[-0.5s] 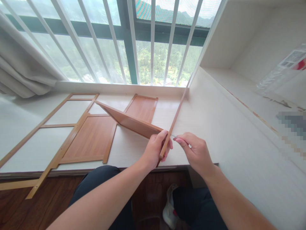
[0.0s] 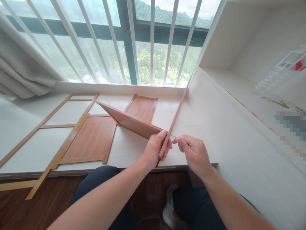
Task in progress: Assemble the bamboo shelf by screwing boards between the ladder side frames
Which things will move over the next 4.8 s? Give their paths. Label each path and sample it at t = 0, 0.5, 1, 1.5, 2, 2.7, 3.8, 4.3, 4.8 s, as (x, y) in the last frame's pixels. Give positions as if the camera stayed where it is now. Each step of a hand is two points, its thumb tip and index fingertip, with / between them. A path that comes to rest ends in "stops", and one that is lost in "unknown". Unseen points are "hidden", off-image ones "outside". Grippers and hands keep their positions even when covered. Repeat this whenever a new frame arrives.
right hand: (177, 138)/(173, 146) (182, 140)/(181, 148) (184, 141)/(178, 150) (183, 140)/(180, 156) (185, 139)/(179, 155) (179, 144)/(172, 143) (183, 137)/(184, 152) (179, 139)/(184, 149) (179, 142)/(177, 140)

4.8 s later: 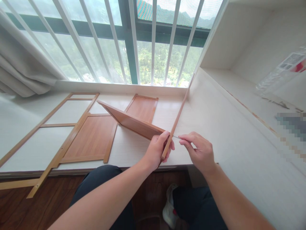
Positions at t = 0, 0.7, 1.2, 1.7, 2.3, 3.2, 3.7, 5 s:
bamboo shelf board: (132, 123) (133, 122) (133, 123) (133, 123) (133, 123) (130, 123) (130, 123) (138, 130)
bamboo ladder side frame: (178, 116) (179, 117) (179, 117) (179, 116) (177, 117) (174, 121) stops
left hand: (168, 130)/(173, 149) (168, 130)/(174, 150) (168, 130)/(173, 150) (168, 130)/(173, 150) (168, 131)/(174, 149) (165, 134)/(171, 132) (168, 131)/(173, 133) (76, 167)/(75, 183)
right hand: (181, 141)/(178, 140) (186, 134)/(185, 151) (183, 137)/(183, 149) (182, 143)/(182, 148) (188, 140)/(187, 145) (185, 139)/(184, 141) (187, 139)/(185, 141) (188, 156)/(187, 155)

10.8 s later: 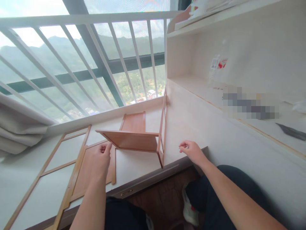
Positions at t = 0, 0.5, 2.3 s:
bamboo shelf board: (131, 141) (131, 141) (129, 147)
bamboo ladder side frame: (163, 128) (163, 128) (162, 134)
left hand: (111, 143)/(112, 149) (163, 171)/(157, 168) (111, 139)/(114, 140)
right hand: (181, 148)/(180, 148) (173, 155)/(172, 156) (164, 164)/(164, 166)

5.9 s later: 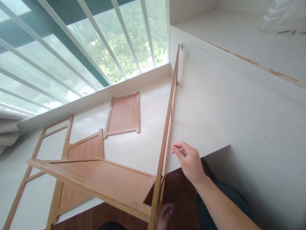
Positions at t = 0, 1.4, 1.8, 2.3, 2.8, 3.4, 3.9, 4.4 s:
bamboo shelf board: hidden (110, 167) (112, 161) (111, 165) (109, 167) (109, 168) (107, 166) (104, 163)
bamboo ladder side frame: hidden (166, 133) (167, 138) (167, 140) (166, 135) (166, 136) (166, 134) (164, 131)
silver hex socket screw: hidden (154, 175) (154, 172) (155, 168) (155, 164) (155, 164) (157, 158) (152, 147)
silver hex socket screw: (181, 151) (175, 170) (169, 176) (169, 186) (171, 185) (170, 185) stops
right hand: (174, 147)/(172, 149) (174, 170)/(170, 170) (173, 178)/(171, 175) (171, 191)/(172, 186) (172, 190)/(173, 186) (171, 188)/(172, 184) (169, 189)/(171, 185) (168, 185)/(171, 189)

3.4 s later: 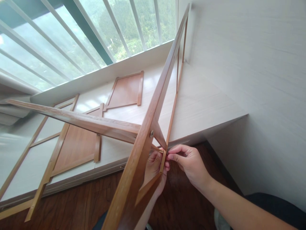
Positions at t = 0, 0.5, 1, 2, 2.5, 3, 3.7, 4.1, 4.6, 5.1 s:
bamboo shelf board: (98, 126) (96, 123) (92, 117) (93, 113) (92, 114) (92, 118) (96, 120) (96, 121) (92, 122) (91, 121)
bamboo ladder side frame: (165, 102) (165, 99) (163, 93) (161, 93) (161, 93) (162, 94) (165, 96) (164, 97) stops
silver hex socket screw: (152, 134) (155, 127) (149, 113) (145, 106) (146, 108) (146, 113) (153, 118) (154, 123) (149, 129) (148, 127)
left hand: (163, 152)/(162, 152) (163, 153)/(162, 154) (162, 150)/(161, 153) (159, 149)/(160, 153) (160, 150)/(159, 153) (160, 151)/(160, 152) (161, 158)/(165, 155) (156, 154)/(162, 152) stops
right hand: (168, 156)/(170, 155) (166, 156)/(169, 156) (165, 153)/(168, 160) (165, 151)/(167, 155) (166, 154)/(167, 156) (166, 148)/(171, 156) (171, 156)/(169, 157) (170, 156)/(171, 160) stops

